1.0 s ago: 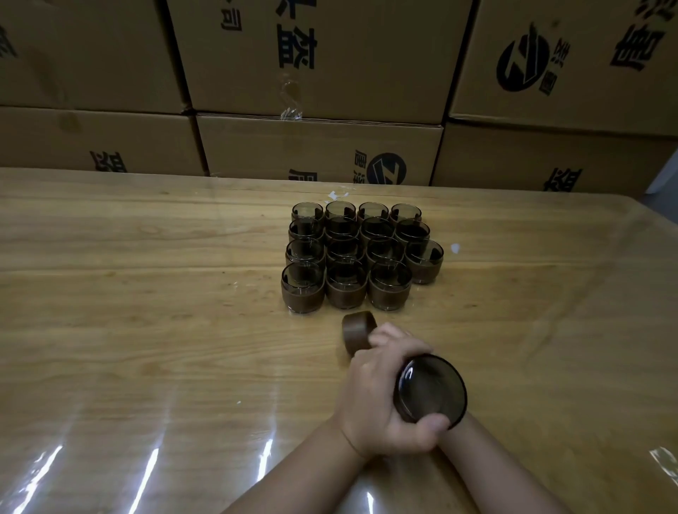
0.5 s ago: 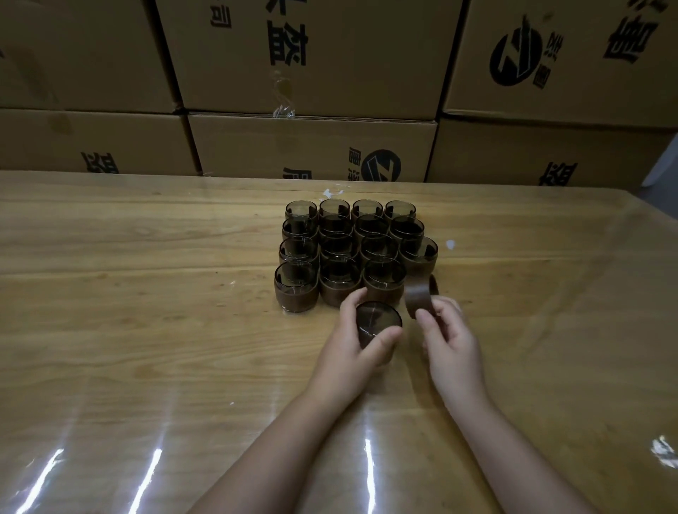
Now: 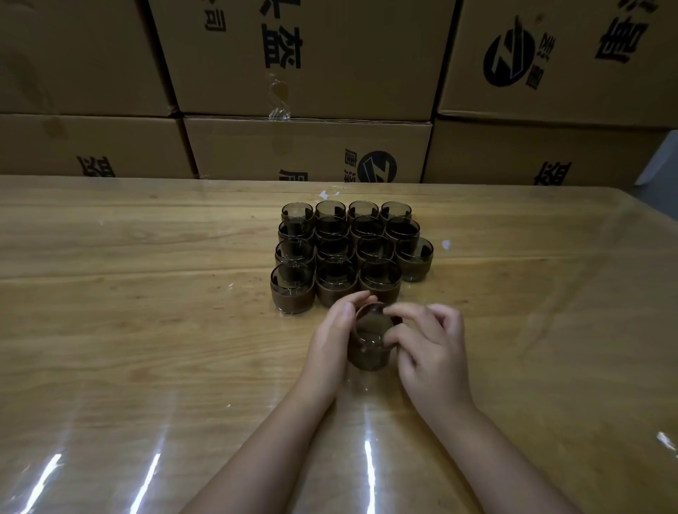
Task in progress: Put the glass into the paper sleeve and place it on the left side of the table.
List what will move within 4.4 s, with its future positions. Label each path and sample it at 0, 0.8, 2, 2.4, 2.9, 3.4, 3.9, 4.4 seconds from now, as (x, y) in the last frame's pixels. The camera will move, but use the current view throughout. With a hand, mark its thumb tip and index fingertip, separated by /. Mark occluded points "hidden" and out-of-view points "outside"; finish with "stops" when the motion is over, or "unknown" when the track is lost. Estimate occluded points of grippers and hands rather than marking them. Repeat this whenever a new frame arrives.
smoky glass cup: (370, 347) (374, 342) (372, 338) (373, 334) (387, 315) (379, 312) (381, 315) (385, 318)
brown cup sleeve: (375, 322) (374, 323) (372, 346) (373, 343) (394, 317) (380, 318) stops
left hand: (358, 304)/(372, 295) (357, 303)/(369, 289) (340, 313)/(360, 299) (345, 307)/(355, 300) (398, 337)/(387, 301) (369, 309)/(371, 286) (371, 306)/(376, 289) (374, 311)/(373, 301)
right hand: (405, 331)/(388, 339) (388, 312)/(377, 295) (393, 316)/(374, 298) (353, 343)/(366, 300) (403, 312)/(389, 290) (389, 320)/(388, 285) (392, 318)/(389, 287) (395, 311)/(386, 286)

